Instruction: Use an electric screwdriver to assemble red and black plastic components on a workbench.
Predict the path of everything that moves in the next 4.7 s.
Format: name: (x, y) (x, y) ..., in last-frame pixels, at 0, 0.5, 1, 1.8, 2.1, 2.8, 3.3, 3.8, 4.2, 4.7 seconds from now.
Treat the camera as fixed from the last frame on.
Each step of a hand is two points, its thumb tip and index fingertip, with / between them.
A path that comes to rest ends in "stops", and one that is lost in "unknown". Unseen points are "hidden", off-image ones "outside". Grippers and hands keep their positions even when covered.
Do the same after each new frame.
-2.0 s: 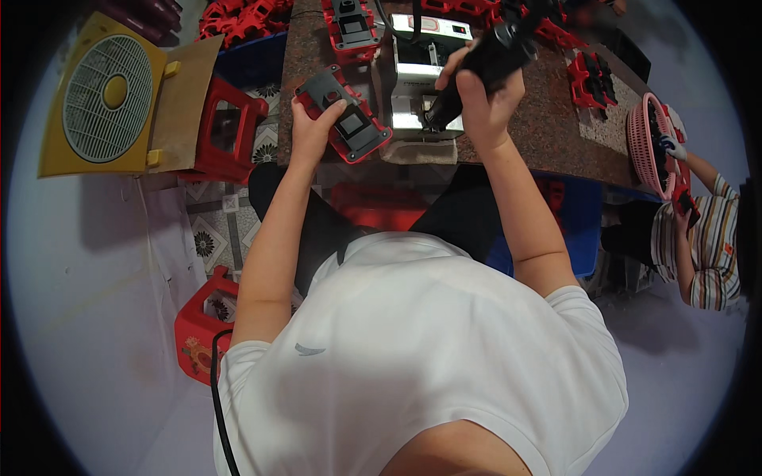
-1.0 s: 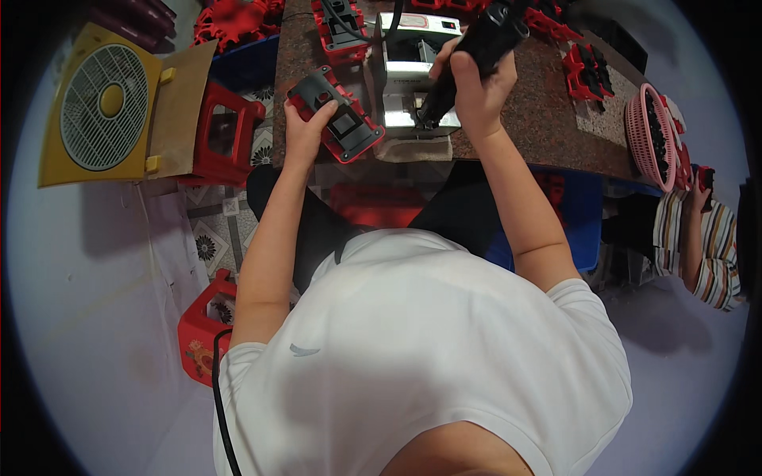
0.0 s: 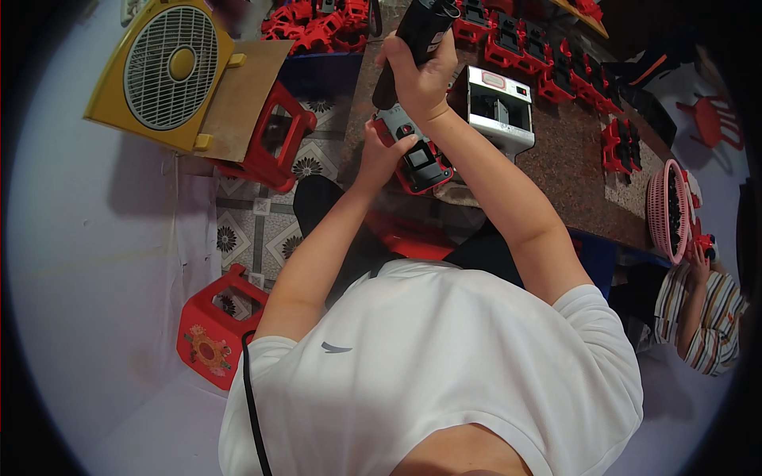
black electric screwdriver: (411, 42) (397, 41) (413, 9) (565, 146) (557, 151) (544, 146) (558, 151) (549, 147) (540, 136) (493, 115)
red and black toy car body: (411, 149) (411, 150) (413, 145) (425, 88) stops
red and black toy car body: hidden hidden hidden (393, 56) (404, 95) (373, 134) (386, 139) (392, 143) (402, 148) (399, 149)
left hand: (415, 139)/(389, 116) (417, 138)/(385, 116) (417, 136)/(389, 114) (370, 49)/(386, 52) (368, 91)/(384, 90) (359, 131)/(361, 129) (385, 139)/(360, 124) (386, 138)/(367, 126) (397, 145)/(378, 129) (396, 144)/(376, 130)
right hand: (378, 43)/(402, 28) (356, 54)/(381, 30) (378, 22)/outside (544, 146)/(559, 122) (536, 151)/(551, 125) (514, 147)/(535, 124) (535, 146)/(547, 120) (531, 146)/(541, 123) (549, 123)/(540, 108) (451, 125)/(475, 93)

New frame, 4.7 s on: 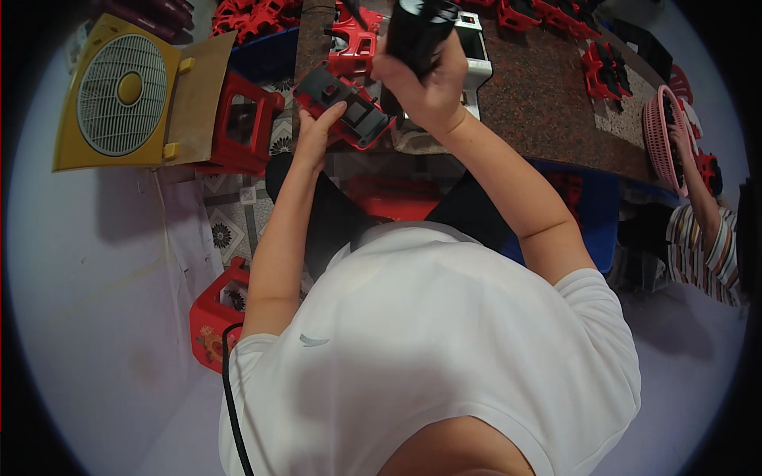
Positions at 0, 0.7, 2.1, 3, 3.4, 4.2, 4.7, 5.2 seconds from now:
black electric screwdriver: (417, 42) (497, 67) (501, 68) (405, 62) (358, 76) (498, 74) (437, 4) outside
red and black toy car body: (343, 107) (346, 107) (343, 105) (340, 103) (334, 100) (347, 109) (354, 114) (358, 113)
left hand: (343, 104)/(324, 94) (344, 102)/(326, 95) (343, 102)/(328, 92) (346, 102)/(327, 94) (342, 104)/(328, 97) (342, 98)/(332, 93) (351, 105)/(337, 90) (352, 102)/(338, 86)
right hand: (367, 65)/(391, 24) (473, 69)/(484, 38) (468, 64)/(487, 45) (360, 85)/(379, 44) (309, 133)/(326, 66) (468, 81)/(481, 48) outside outside

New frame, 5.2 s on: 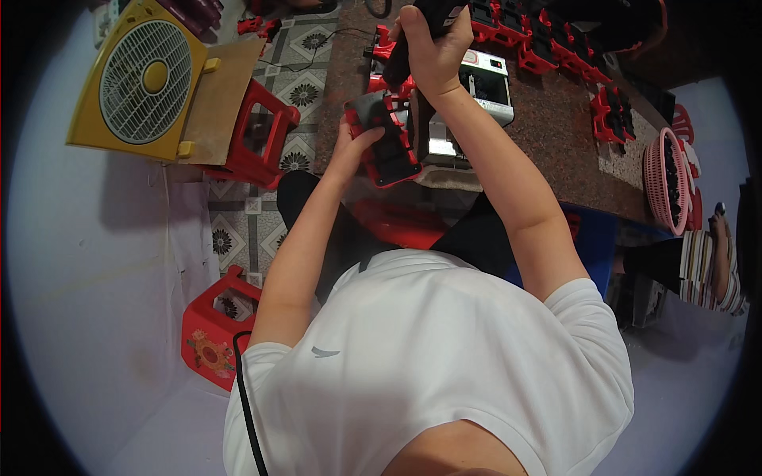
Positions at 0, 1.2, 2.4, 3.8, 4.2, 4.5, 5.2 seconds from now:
black electric screwdriver: (419, 26) (513, 94) (529, 129) (375, 25) (357, 23) (353, 26) (554, 130)
red and black toy car body: (383, 59) (383, 59) (383, 59) hidden hidden hidden (404, 57)
red and black toy car body: (382, 139) (380, 136) (382, 136) (388, 137) (388, 138) (388, 143) (361, 72)
left hand: (379, 128)/(365, 110) (379, 124)/(367, 109) (380, 126)/(366, 111) (385, 127)/(379, 108) (387, 126)/(375, 107) (388, 126)/(372, 109) (337, 54)/(358, 58)
right hand: (409, 1)/outside (479, 87)/(496, 72) (510, 136)/(521, 96) outside (330, 14)/outside (307, 43)/(340, 14) (581, 118)/(558, 89)

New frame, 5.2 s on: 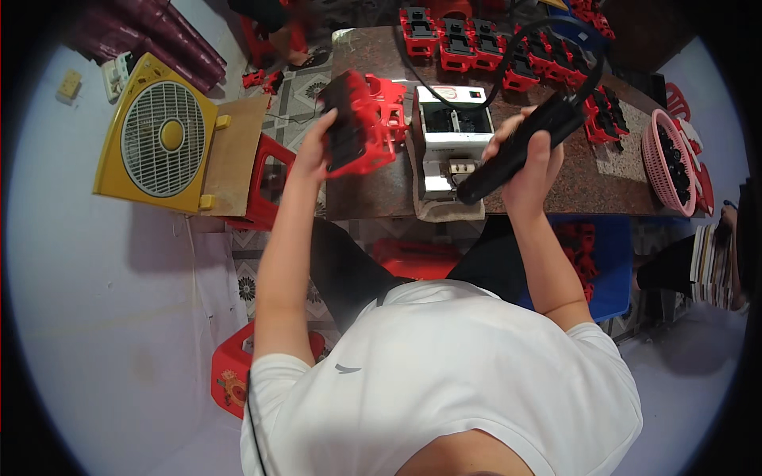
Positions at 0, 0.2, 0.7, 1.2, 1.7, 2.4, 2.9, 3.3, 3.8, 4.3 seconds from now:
black electric screwdriver: (522, 149) (536, 180) (529, 165) (521, 186) (513, 206) (520, 208) (517, 172) (530, 182) (474, 173) (468, 155)
red and black toy car body: (389, 105) (399, 100) (523, 72) (658, 283) hidden hidden hidden hidden hidden hidden
red and black toy car body: (355, 124) (375, 119) (307, 119) (676, 277) hidden hidden hidden hidden hidden hidden
red and black toy car body: (598, 118) (598, 118) (598, 118) (598, 118) (594, 110) (590, 104) (650, 113) outside (336, 122) (339, 136)
red and black toy car body: (614, 113) (614, 113) (614, 113) (614, 113) (614, 115) (612, 120) (668, 143) outside (386, 117) (385, 119)
left hand: (331, 111)/(351, 111) (377, 85)/(388, 95) (501, 88)/(498, 87) (680, 261)/(678, 239) (614, 135)/(611, 116) (603, 140)/(607, 127) (648, 150)/(658, 140) (333, 31)/outside (384, 157)/(384, 128) (332, 138)/(309, 132)
right hand: (540, 131)/(521, 108) (526, 168)/(533, 154) (518, 172)/(517, 163) (496, 208)/(503, 172) (510, 216)/(506, 191) (519, 214)/(510, 185) (513, 189)/(513, 168) (523, 169)/(521, 165) (452, 187)/(464, 166) (445, 152)/(455, 147)

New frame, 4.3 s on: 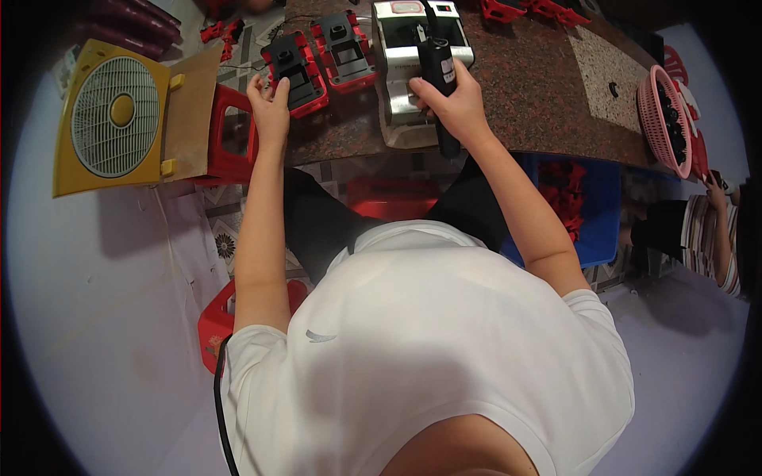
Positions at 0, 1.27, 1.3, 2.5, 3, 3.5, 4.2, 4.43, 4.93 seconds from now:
black electric screwdriver: (441, 86) (472, 41) (472, 40) (430, 44) (416, 51) (361, 51) (465, 51) (457, 37) (374, 75)
red and black toy car body: (295, 74) (314, 112) (315, 112) (317, 111) (325, 109) stops
left hand: (284, 78)/(260, 75) (307, 106)/(293, 104) (308, 106)/(294, 104) (367, 139)/(355, 109) (321, 106)/(286, 103) (325, 104)/(303, 100) (324, 103)/(308, 102) (323, 101)/(306, 100) (328, 102)/(313, 100)
right hand: (412, 82)/(425, 76) (433, 35)/(463, 19) (431, 34)/(461, 19) (419, 34)/(415, 4) (387, 43)/(397, 18) (318, 79)/(340, 35) (438, 39)/(453, 24) (429, 31)/(445, 21) (348, 89)/(352, 45)

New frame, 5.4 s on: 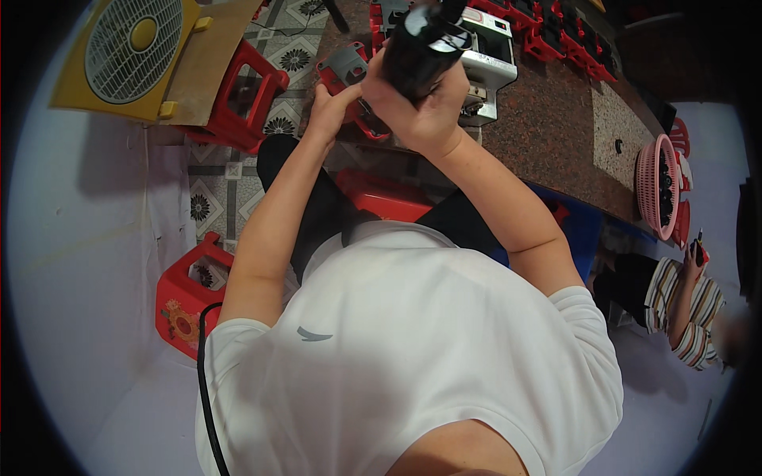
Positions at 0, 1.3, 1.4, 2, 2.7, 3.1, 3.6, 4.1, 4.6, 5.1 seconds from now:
black electric screwdriver: (419, 59) (511, 37) (506, 29) outside outside (521, 57) (514, 49) outside outside outside
red and black toy car body: (356, 90) (364, 94) (363, 96) (368, 100) (369, 102) (366, 98) (364, 97) (372, 99) (372, 103) (372, 93)
left hand: (363, 85)/(347, 78) (362, 88)/(350, 75) (363, 91)/(351, 76) (365, 96)/(356, 80) (364, 95)/(351, 78) (364, 93)/(348, 75) (362, 91)/(345, 77) (371, 90)/(352, 78) (372, 91)/(350, 75) (370, 85)/(328, 63)
right hand: (351, 95)/(381, 38) (495, 4)/(507, 6) outside outside outside (485, 43)/(510, 29) (495, 28)/(508, 28) outside (279, 9)/outside outside

